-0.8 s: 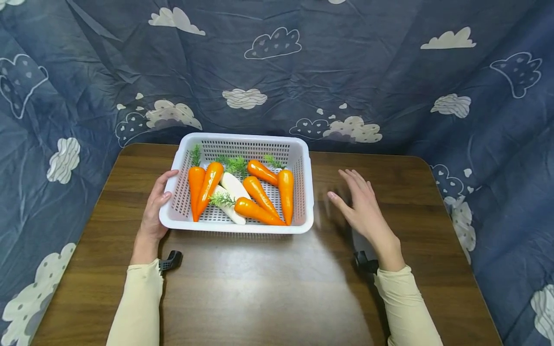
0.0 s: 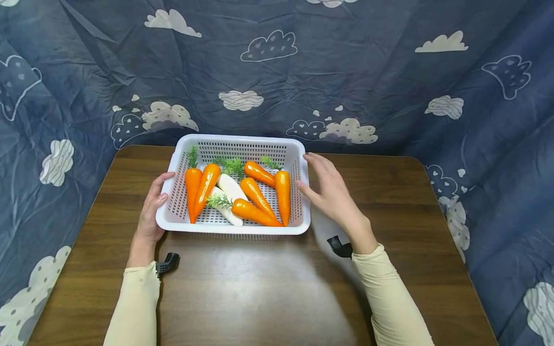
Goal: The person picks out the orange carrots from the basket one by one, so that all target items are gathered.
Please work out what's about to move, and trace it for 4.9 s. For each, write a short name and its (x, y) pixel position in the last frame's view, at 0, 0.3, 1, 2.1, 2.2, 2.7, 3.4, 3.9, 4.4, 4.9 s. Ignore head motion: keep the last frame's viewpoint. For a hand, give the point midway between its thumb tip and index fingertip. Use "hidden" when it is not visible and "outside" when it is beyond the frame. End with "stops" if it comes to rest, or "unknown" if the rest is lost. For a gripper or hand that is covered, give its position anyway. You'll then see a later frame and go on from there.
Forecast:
orange carrot with green top: (283, 194) (283, 194) (283, 194) (280, 197) (279, 196) (278, 197) (277, 200) (276, 199) (272, 192) (296, 175)
right hand: (308, 171) (296, 172) (288, 177) (278, 180) (278, 179) (280, 180) (280, 186) (277, 185) (277, 179) (304, 161)

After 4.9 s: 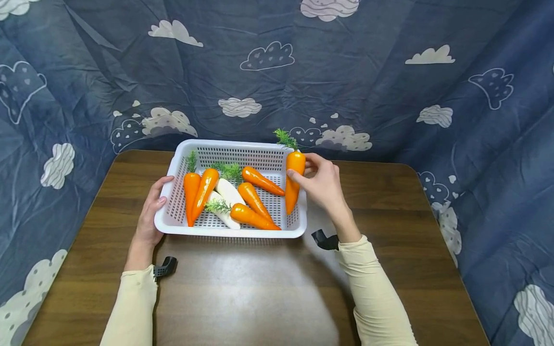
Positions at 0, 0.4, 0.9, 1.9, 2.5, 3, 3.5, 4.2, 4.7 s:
orange carrot with green top: (293, 179) (312, 178) (323, 186) (322, 200) stops
right hand: (301, 165) (320, 162) (331, 171) (330, 188) (331, 187) (330, 180) (314, 178) (286, 182) (270, 191)

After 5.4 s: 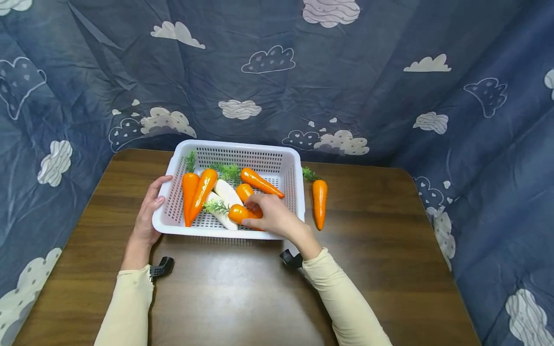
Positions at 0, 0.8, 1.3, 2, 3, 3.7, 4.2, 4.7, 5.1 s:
orange carrot with green top: (248, 216) (247, 217) (247, 213) (256, 200) (298, 180) (332, 184) (339, 196) (338, 203) (336, 205)
right hand: (253, 213) (253, 218) (254, 214) (261, 195) (305, 175) (339, 177) (346, 188) (346, 194) (344, 198)

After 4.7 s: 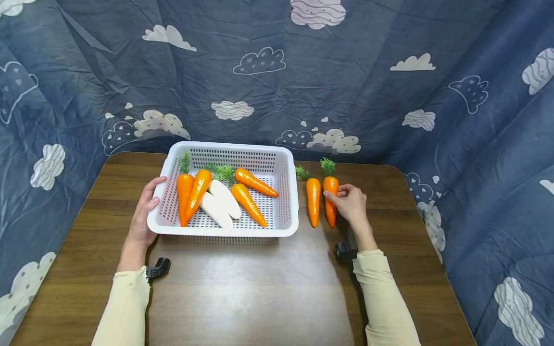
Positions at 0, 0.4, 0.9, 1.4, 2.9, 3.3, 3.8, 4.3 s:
right hand: (338, 192) (336, 195) (343, 193) (350, 180) (267, 167) (244, 172) (227, 174) (216, 176)

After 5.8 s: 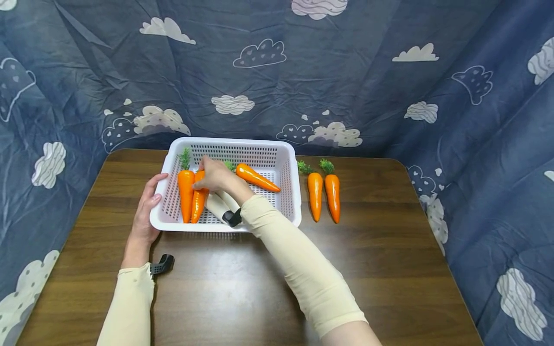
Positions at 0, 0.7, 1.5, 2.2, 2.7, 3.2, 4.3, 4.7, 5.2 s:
orange carrot with green top: (199, 195) (205, 188) (236, 174) (276, 165) (312, 164) (334, 172) (352, 192) stops
right hand: (207, 178) (211, 169) (239, 155) (279, 146) (314, 146) (337, 155) (352, 178) stops

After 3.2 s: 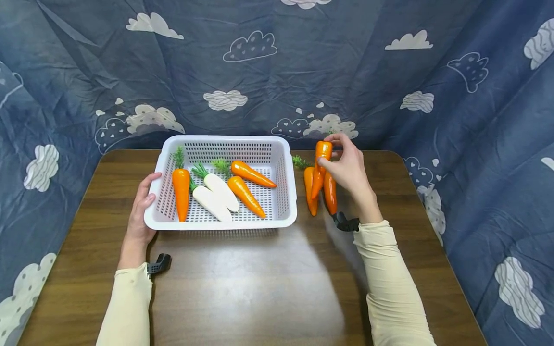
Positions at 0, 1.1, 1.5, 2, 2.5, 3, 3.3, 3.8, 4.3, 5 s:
orange carrot with green top: (320, 168) (341, 188) (341, 187) (338, 189) (337, 198) stops
right hand: (331, 150) (348, 172) (346, 173) (349, 173) (346, 163) (323, 151) (309, 150) (285, 150) (265, 152) (242, 157)

